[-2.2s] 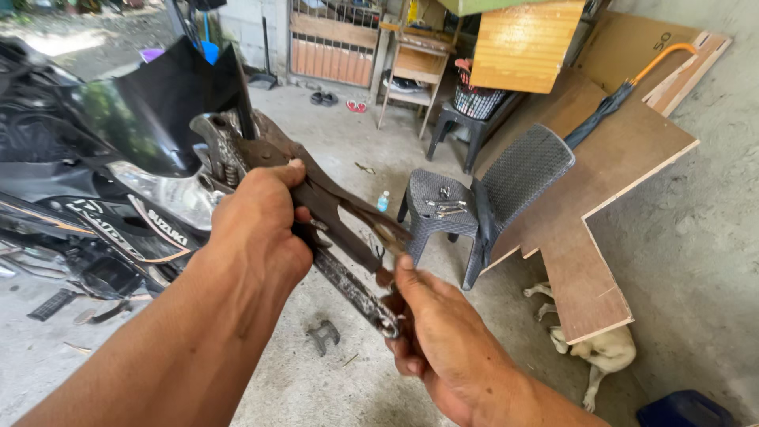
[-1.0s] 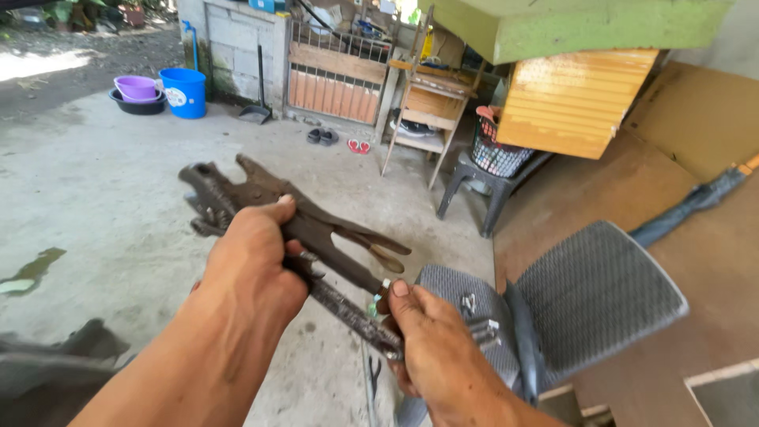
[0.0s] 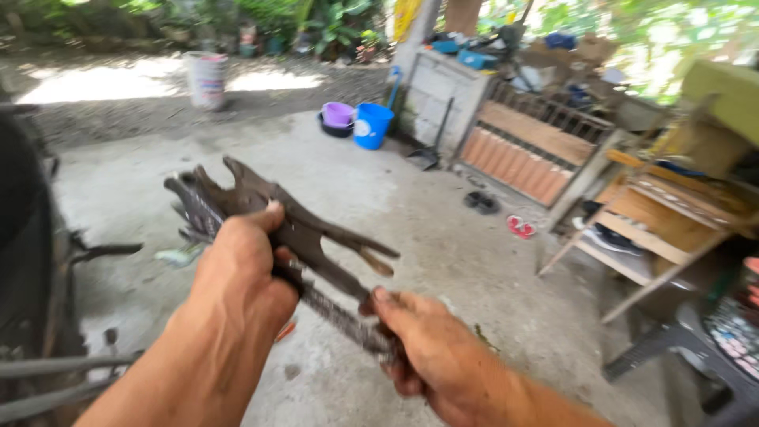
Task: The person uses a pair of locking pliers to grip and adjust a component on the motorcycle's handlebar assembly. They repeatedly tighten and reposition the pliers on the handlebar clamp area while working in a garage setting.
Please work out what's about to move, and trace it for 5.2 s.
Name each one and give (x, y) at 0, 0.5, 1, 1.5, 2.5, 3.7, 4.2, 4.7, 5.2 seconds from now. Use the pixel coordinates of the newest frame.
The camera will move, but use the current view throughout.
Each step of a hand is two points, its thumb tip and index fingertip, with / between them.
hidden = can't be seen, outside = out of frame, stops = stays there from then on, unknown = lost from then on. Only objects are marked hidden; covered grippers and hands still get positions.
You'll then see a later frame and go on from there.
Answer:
rusty locking pliers: (291, 231) (225, 195) (99, 248) outside outside outside outside outside outside
adjustable wrench bunched with thin spanners: (291, 282) (233, 245) (119, 308) outside outside outside outside outside outside
left hand: (275, 205)/(269, 206) (197, 169)/(196, 175) (26, 221)/(21, 235) outside outside unknown
right hand: (382, 290)/(365, 320) (321, 226)/(318, 267) (226, 238)/(265, 275) (133, 278)/(176, 330) outside/(7, 376) outside outside outside/(0, 393) outside/(13, 385)

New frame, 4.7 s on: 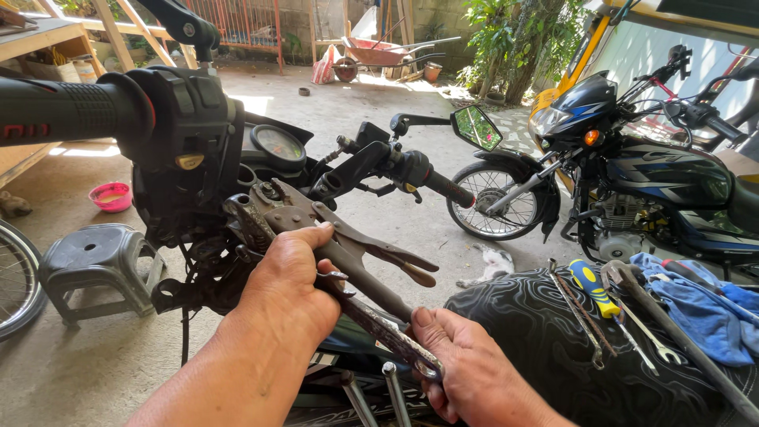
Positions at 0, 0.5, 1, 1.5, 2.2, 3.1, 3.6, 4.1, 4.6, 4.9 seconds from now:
right hand: (416, 307)/(410, 347) (421, 312)/(416, 353) (422, 319)/(417, 354) (424, 307)/(415, 338) (422, 303)/(413, 338) (426, 295)/(422, 340) (421, 283)/(424, 318) (440, 279)/(426, 324) (434, 282)/(423, 313) (440, 278)/(430, 321)

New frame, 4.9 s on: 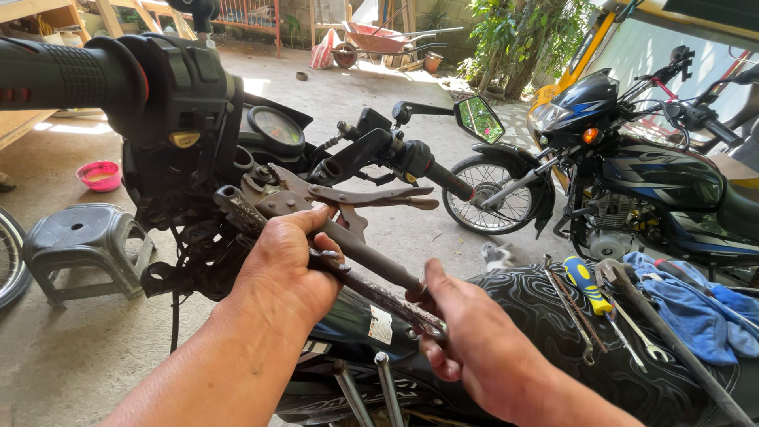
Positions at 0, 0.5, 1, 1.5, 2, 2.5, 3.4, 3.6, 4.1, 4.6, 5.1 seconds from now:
rusty locking pliers: (332, 225) (341, 223) (343, 219) (352, 225) (353, 235) (360, 231) (345, 218) (342, 222) (331, 225) (338, 222) (325, 229)
adjustable wrench bunched with thin spanners: (330, 266) (338, 263) (342, 264) (348, 269) (355, 289) (359, 292) (299, 318) (297, 317) (294, 317) (291, 315) (309, 297)
left hand: (323, 205)/(315, 209) (330, 203)/(324, 208) (338, 201)/(328, 203) (343, 204)/(332, 206) (354, 215)/(347, 214) (356, 214)/(347, 218) (298, 227)/(304, 233) (302, 224)/(298, 232) (304, 231)/(295, 240) (306, 217)/(298, 233) (303, 211)/(296, 224)
right hand: (439, 268)/(427, 310) (439, 274)/(429, 323) (431, 273)/(422, 322) (422, 279)/(430, 308) (392, 312)/(400, 187) (391, 286)/(387, 217) (342, 247)/(324, 246) (342, 250)/(308, 253) (332, 260)/(297, 243) (325, 270)/(318, 238) (352, 265)/(345, 203)

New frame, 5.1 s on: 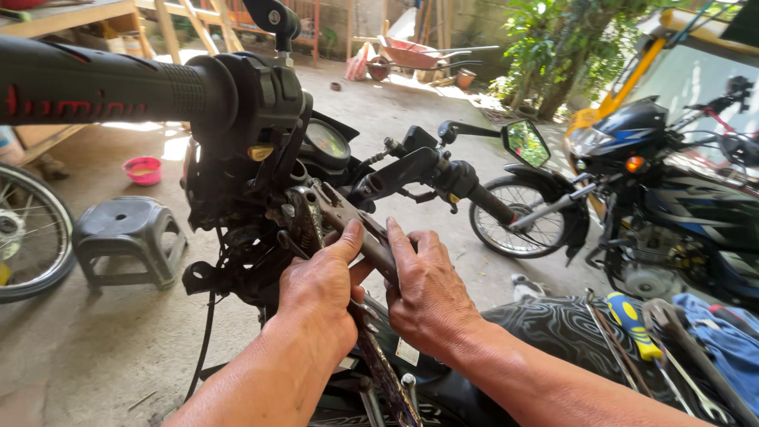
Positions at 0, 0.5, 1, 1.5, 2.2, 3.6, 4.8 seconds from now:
rusty locking pliers: (372, 243) (370, 234) (367, 232) (365, 230) (362, 236) (360, 242) (368, 229)
adjustable wrench bunched with thin spanners: (353, 311) (358, 301) (355, 295) (361, 295) (361, 306) (351, 312) (369, 298)
right hand: (396, 282)/(394, 218) (388, 270)/(394, 212) (390, 264)/(390, 210) (386, 269)/(386, 211) (380, 279)/(389, 220) (373, 287)/(395, 227) (385, 265)/(390, 202)

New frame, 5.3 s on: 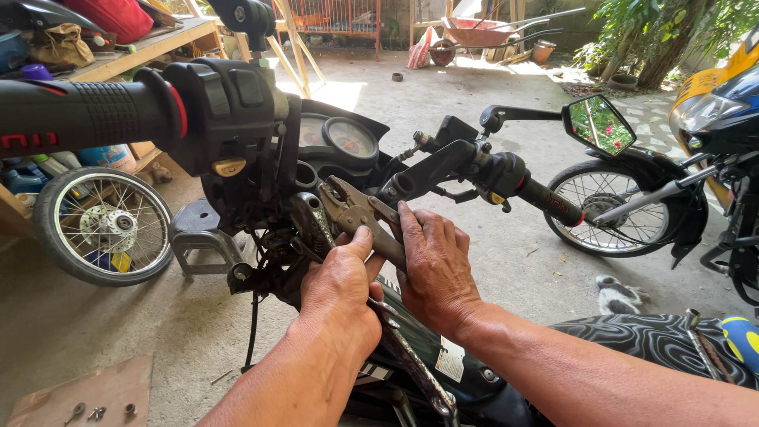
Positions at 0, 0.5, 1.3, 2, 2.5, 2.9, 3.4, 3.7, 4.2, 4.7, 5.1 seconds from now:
rusty locking pliers: (379, 232) (382, 228) (381, 230) (378, 228) (382, 228) (395, 219) (578, 240) outside outside stops
adjustable wrench bunched with thin spanners: (377, 311) (384, 306) (383, 310) (380, 304) (390, 309) (388, 356) (592, 356) outside (682, 392) (671, 400) (752, 409)
left hand: (363, 230)/(356, 232) (365, 225)/(361, 224) (362, 222)/(360, 227) (361, 223)/(360, 225) (361, 225)/(365, 226) (364, 253)/(370, 269) (524, 245)/(530, 264) (642, 316)/(651, 321) (607, 334)/(593, 339) (594, 353)/(570, 349) (670, 348)/(635, 342)
right hand: (408, 269)/(405, 203) (407, 258)/(404, 196) (409, 271)/(406, 204) (408, 260)/(402, 211) (417, 265)/(408, 197) (432, 254)/(419, 185) (568, 288)/(570, 261) (750, 353)/(731, 349) outside outside outside

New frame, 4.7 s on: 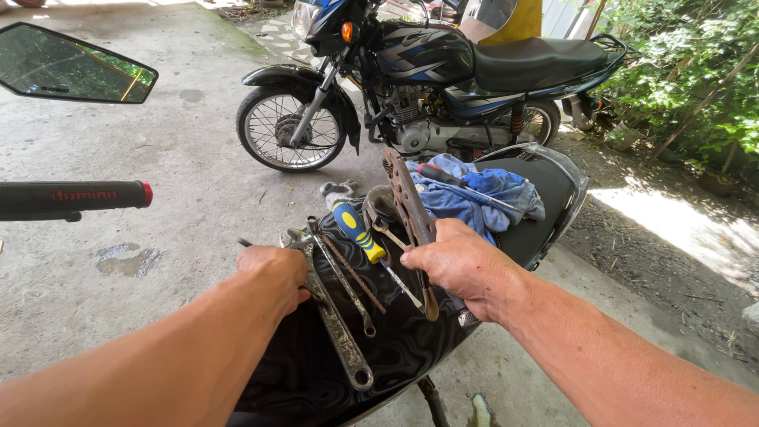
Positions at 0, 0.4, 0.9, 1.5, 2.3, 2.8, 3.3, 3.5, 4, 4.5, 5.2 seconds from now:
rusty locking pliers: (417, 231) (416, 231) (400, 229) (157, 257) outside outside outside outside outside outside outside
adjustable wrench bunched with thin spanners: (325, 308) (325, 312) (231, 361) (231, 361) (231, 361) (231, 361) (231, 361) (231, 361) (231, 361) hidden hidden
left hand: (305, 281)/(287, 290) (333, 251)/(312, 261) (319, 209)/(318, 236) (120, 207)/(157, 206) outside outside outside outside outside outside outside
right hand: (404, 257)/(402, 256) (403, 259)/(396, 254) (386, 261)/(382, 257) (227, 217)/(230, 238) outside/(126, 404) outside/(99, 399) outside/(87, 407) outside outside outside outside

